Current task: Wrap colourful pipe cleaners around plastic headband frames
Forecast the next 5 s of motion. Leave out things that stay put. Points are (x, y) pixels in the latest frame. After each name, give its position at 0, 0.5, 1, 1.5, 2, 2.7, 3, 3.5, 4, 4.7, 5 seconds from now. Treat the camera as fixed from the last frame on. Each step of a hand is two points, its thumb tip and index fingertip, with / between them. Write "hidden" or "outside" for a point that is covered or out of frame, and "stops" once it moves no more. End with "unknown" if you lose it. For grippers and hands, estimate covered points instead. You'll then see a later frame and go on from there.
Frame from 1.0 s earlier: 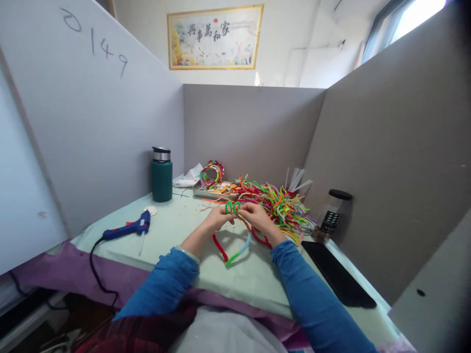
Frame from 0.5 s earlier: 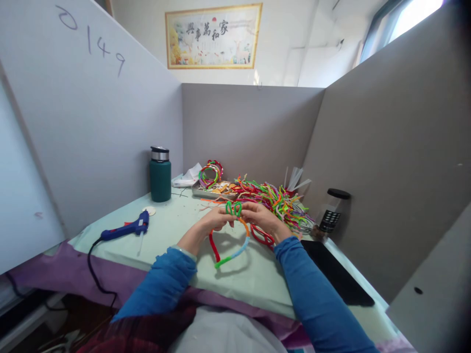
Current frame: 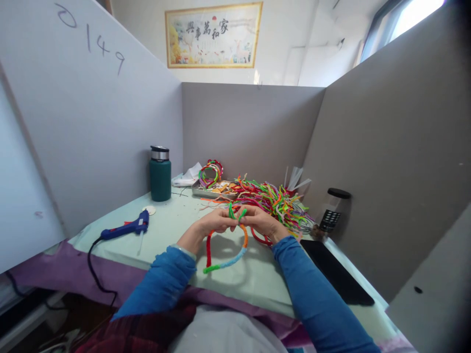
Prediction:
left hand: (239, 223)/(234, 228) (238, 215)/(231, 220) (238, 214)/(231, 218) (240, 212)/(230, 220) (240, 214)/(232, 221) (234, 219)/(229, 210) (235, 214)/(236, 216) (237, 218)/(236, 221) (235, 217)/(237, 220) (235, 218)/(235, 216) (239, 218)/(235, 219)
right hand: (241, 221)/(239, 218) (236, 211)/(239, 214) (237, 214)/(237, 213) (238, 214)/(240, 215) (238, 214)/(243, 215) (238, 216)/(240, 219) (237, 217)/(238, 219) (239, 218)/(239, 219) (243, 218)/(240, 220) (240, 215)/(240, 213) (238, 214)/(238, 215)

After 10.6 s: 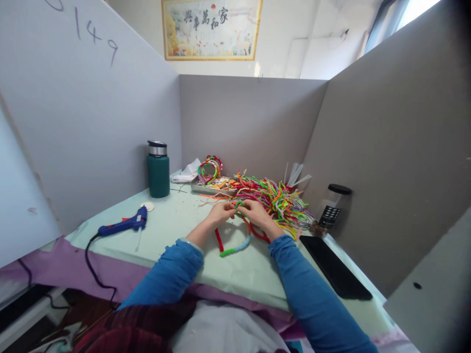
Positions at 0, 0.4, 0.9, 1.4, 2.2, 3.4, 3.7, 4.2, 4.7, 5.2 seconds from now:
right hand: (239, 208)/(239, 212) (235, 209)/(236, 213) (237, 209)/(241, 214) (241, 212)/(234, 205) (237, 218)/(237, 216) (236, 212)/(235, 212) stops

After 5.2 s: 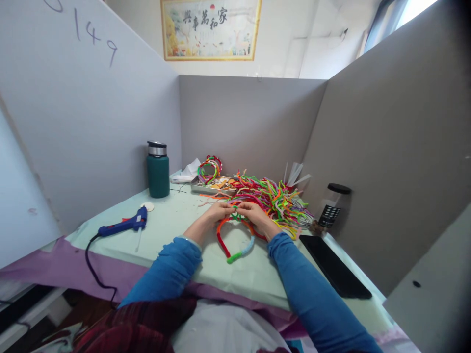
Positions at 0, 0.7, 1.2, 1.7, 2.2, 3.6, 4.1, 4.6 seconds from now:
multicolour pipe-cleaner headband with green bow: (235, 235) (235, 240) (234, 241) (234, 243) (234, 240) (228, 235) (229, 233) (230, 222)
left hand: (239, 209)/(233, 213) (237, 207)/(231, 211) (236, 208)/(230, 211) (237, 211)/(228, 213) (237, 209)/(232, 211) (238, 206)/(232, 212) (237, 205)/(232, 209) (235, 205)/(230, 203)

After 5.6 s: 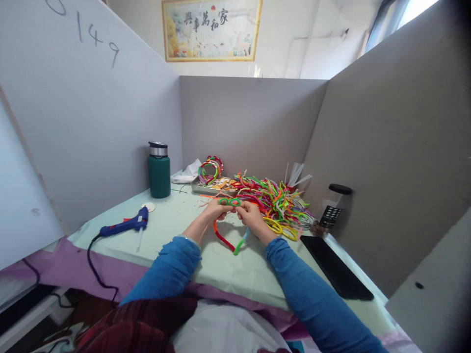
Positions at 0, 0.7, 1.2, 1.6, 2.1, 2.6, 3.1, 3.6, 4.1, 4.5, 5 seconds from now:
left hand: (235, 209)/(232, 209) (237, 214)/(236, 212) (236, 215)/(236, 215) (236, 214)/(237, 212) (237, 211)/(237, 211) (236, 213)/(236, 212) (238, 210)/(239, 209) (240, 217)/(239, 217) (241, 213)/(239, 213) (241, 214)/(240, 213) (243, 221)/(239, 212)
right hand: (237, 209)/(238, 212) (235, 210)/(235, 212) (236, 209)/(236, 209) (239, 208)/(238, 209) (237, 211)/(237, 211) (238, 211)/(238, 212) (245, 199)/(241, 204) (243, 217)/(239, 214) (235, 212)/(240, 213) (243, 214)/(239, 209) (236, 214)/(239, 213)

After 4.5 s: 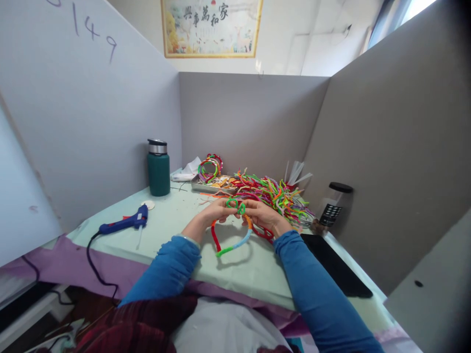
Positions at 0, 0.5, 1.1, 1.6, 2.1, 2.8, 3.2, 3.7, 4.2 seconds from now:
multicolour pipe-cleaner headband with green bow: (231, 227) (232, 231) (232, 232) (236, 229) (233, 229) (226, 239) (229, 234) (229, 231) (224, 241)
left hand: (241, 212)/(240, 211) (243, 219)/(239, 210) (240, 212)/(239, 212) (241, 210)/(240, 208) (238, 211)/(236, 211) (239, 223)/(239, 220) (240, 221)/(241, 221) (240, 215)/(237, 220) (240, 224)/(239, 226)
right hand: (243, 212)/(239, 207) (236, 212)/(239, 211) (236, 210)/(239, 211) (237, 205)/(240, 208) (240, 201)/(238, 201) (242, 218)/(239, 216) (242, 209)/(242, 212) (240, 208)/(248, 214) (244, 225)/(237, 217)

